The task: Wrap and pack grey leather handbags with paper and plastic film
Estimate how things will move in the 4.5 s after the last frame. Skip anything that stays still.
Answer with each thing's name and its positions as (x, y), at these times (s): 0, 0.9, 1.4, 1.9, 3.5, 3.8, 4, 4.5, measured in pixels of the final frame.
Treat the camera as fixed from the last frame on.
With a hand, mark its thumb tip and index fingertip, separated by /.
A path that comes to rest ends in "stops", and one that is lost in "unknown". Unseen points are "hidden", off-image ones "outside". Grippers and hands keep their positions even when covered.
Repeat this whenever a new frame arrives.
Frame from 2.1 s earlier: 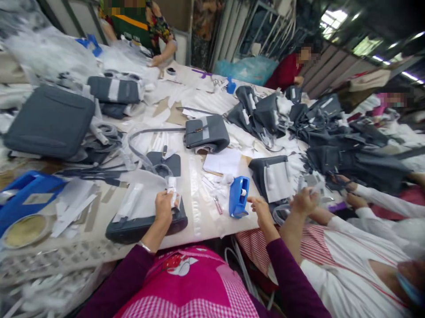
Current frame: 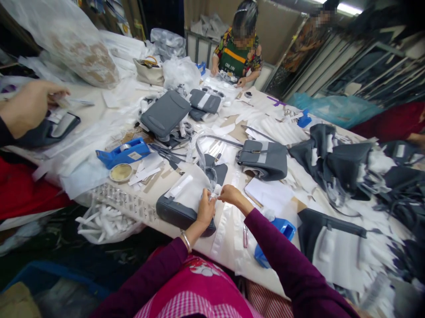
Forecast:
grey strap in plastic film: (201, 148) (201, 148) (198, 143) (205, 140) (200, 219) (166, 207) (181, 193) (191, 185)
left hand: (215, 198)/(212, 196) (217, 196)/(213, 195) (200, 141)/(199, 139) (208, 124)/(211, 127) (188, 160)/(189, 156) unknown
right hand: (220, 200)/(222, 200) (214, 195)/(216, 190) (218, 193)/(220, 193) (228, 161)/(229, 164) (169, 190)/(167, 199) (175, 207)/(167, 197) (178, 195)/(170, 192) (197, 152)/(201, 149)

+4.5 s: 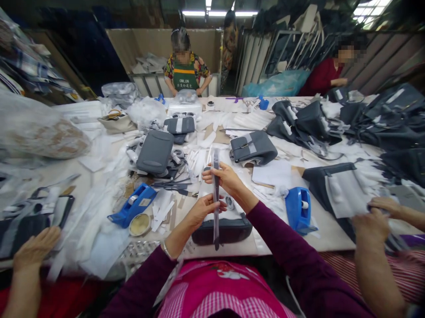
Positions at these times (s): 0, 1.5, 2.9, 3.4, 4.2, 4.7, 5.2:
grey strap in plastic film: (216, 199) (205, 175) hidden hidden (205, 181) (210, 180) (209, 189)
left hand: (221, 202)/(223, 198) (210, 187)/(213, 185) unknown
right hand: (210, 170)/(210, 166) (216, 193)/(211, 193) unknown

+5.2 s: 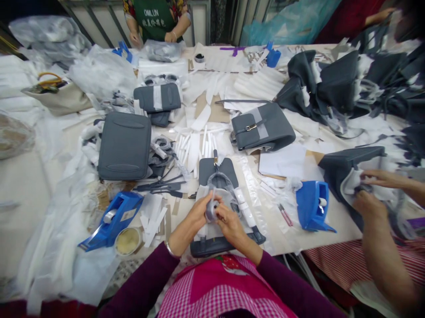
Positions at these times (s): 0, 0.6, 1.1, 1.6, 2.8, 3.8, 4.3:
grey strap in plastic film: (212, 208) (216, 205) (210, 206) (210, 211) (204, 219) (203, 222) hidden
left hand: (216, 194)/(221, 200) (217, 193)/(219, 198) (201, 215)/(195, 207) (195, 212)/(201, 212) (204, 218)/(208, 219) (206, 224)/(208, 217) unknown
right hand: (217, 222)/(217, 221) (213, 214)/(215, 214) (212, 215)/(211, 208) (213, 218)/(213, 219) (207, 215)/(210, 214) (172, 209)/(171, 213) (163, 220)/(164, 223)

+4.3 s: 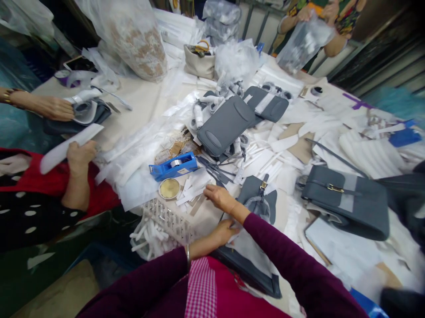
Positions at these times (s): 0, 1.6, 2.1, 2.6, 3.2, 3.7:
right hand: (210, 196)/(209, 198) (247, 241)/(247, 233) (240, 225)/(238, 230) (238, 220)/(235, 221) (231, 220)/(230, 221) (240, 237)/(233, 231)

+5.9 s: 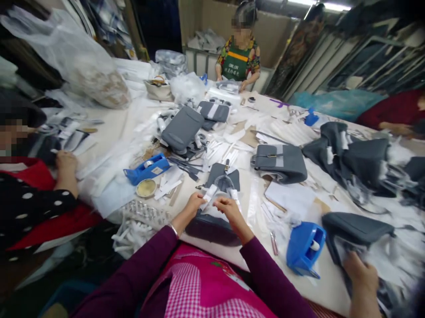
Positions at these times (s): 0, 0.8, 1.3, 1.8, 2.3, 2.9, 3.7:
left hand: (209, 201)/(205, 198) (207, 195)/(203, 198) (209, 196)/(206, 197) (208, 193)/(206, 196) (206, 193)/(205, 195) (228, 217)/(226, 215) (192, 213)/(199, 212)
right hand: (217, 203)/(217, 208) (209, 198)/(211, 203) (213, 203)/(213, 204) unknown

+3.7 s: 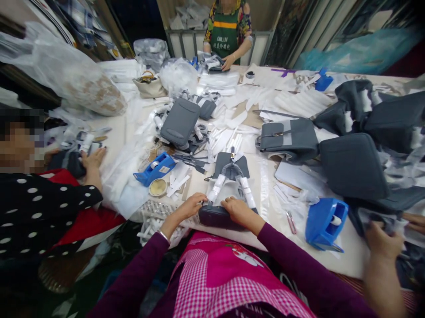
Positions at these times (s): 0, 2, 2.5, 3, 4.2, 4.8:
grey leather handbag: (230, 194) (228, 201) (225, 202) (229, 192) (231, 197) (232, 198)
grey strap in plastic film: (216, 188) (216, 188) (206, 187) hidden hidden hidden
white paper wrapper: (216, 189) (216, 189) (205, 189) hidden hidden hidden
left hand: (202, 206)/(209, 204) (234, 204)/(235, 192) (232, 199)/(233, 190) (221, 208)/(223, 219) (216, 182)/(215, 168) (222, 186)/(233, 181)
right hand: (231, 210)/(224, 210) (253, 217)/(251, 215) (246, 212)/(243, 208) (213, 190)/(212, 188) (251, 184)/(256, 179) (238, 188)/(232, 188)

